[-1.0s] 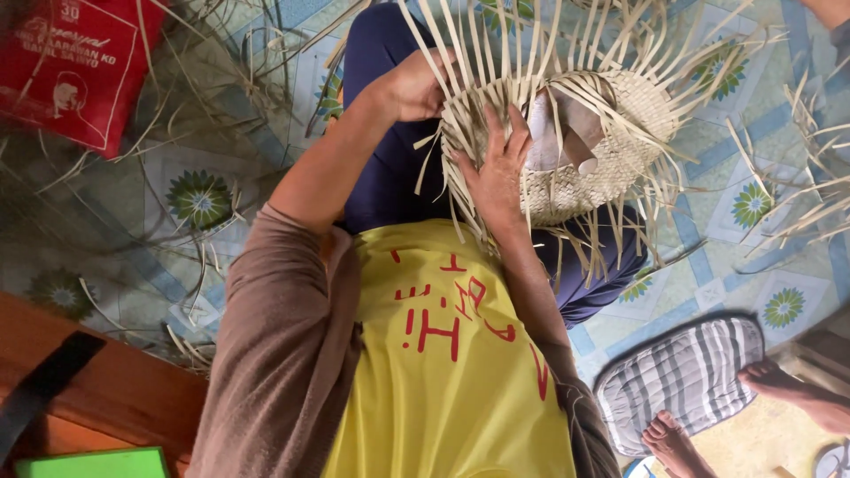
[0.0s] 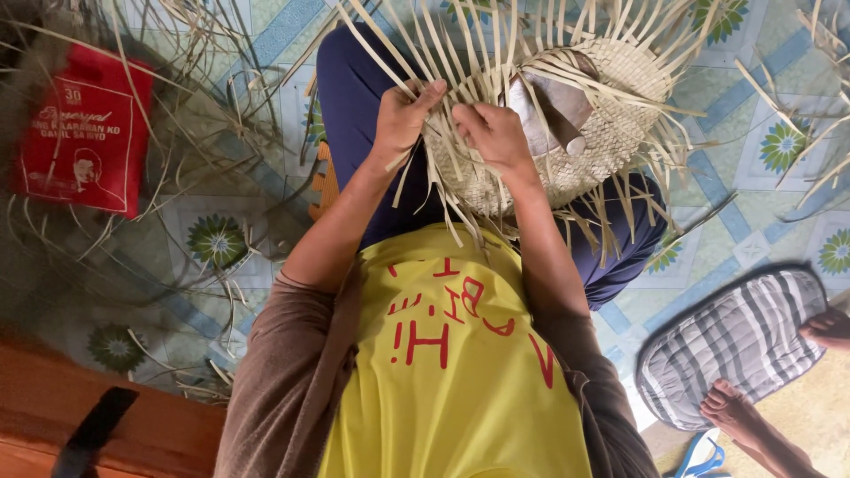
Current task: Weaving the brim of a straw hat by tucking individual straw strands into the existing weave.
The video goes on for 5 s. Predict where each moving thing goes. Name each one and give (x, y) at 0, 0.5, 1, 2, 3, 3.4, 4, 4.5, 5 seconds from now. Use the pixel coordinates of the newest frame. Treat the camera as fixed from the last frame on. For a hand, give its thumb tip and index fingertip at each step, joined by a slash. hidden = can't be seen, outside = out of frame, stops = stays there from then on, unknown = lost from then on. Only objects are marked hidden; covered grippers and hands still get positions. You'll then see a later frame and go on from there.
partly woven straw hat: (547, 126) (550, 123) (548, 123) (549, 130) (528, 135) (535, 121) (549, 121) (545, 127) (546, 129)
left hand: (440, 85)/(440, 103) (437, 82)/(435, 102) (456, 99)/(454, 94) (458, 116)/(448, 110) (435, 112)/(431, 101) (448, 107)/(441, 93) (501, 85)/(463, 100) (492, 87)/(488, 90) (487, 87)/(485, 87)
right hand: (454, 112)/(453, 129) (457, 158)/(464, 160) (468, 130)/(502, 77) (541, 131)/(559, 119) (398, 181)/(477, 100) (403, 184)/(460, 100) (471, 186)/(476, 115) (504, 92)/(510, 65) (485, 103)/(495, 100)

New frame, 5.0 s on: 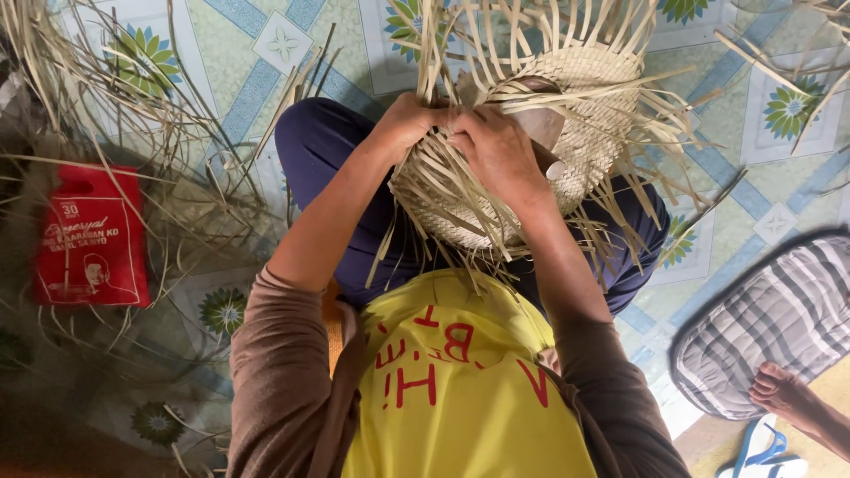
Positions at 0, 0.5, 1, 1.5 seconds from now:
left hand: (457, 117)/(457, 117) (453, 108)/(446, 120) (461, 121)/(458, 115) (453, 102)/(442, 103)
right hand: (452, 135)/(461, 131) (396, 187)/(382, 181) (366, 213)/(347, 197) (373, 207)/(357, 199)

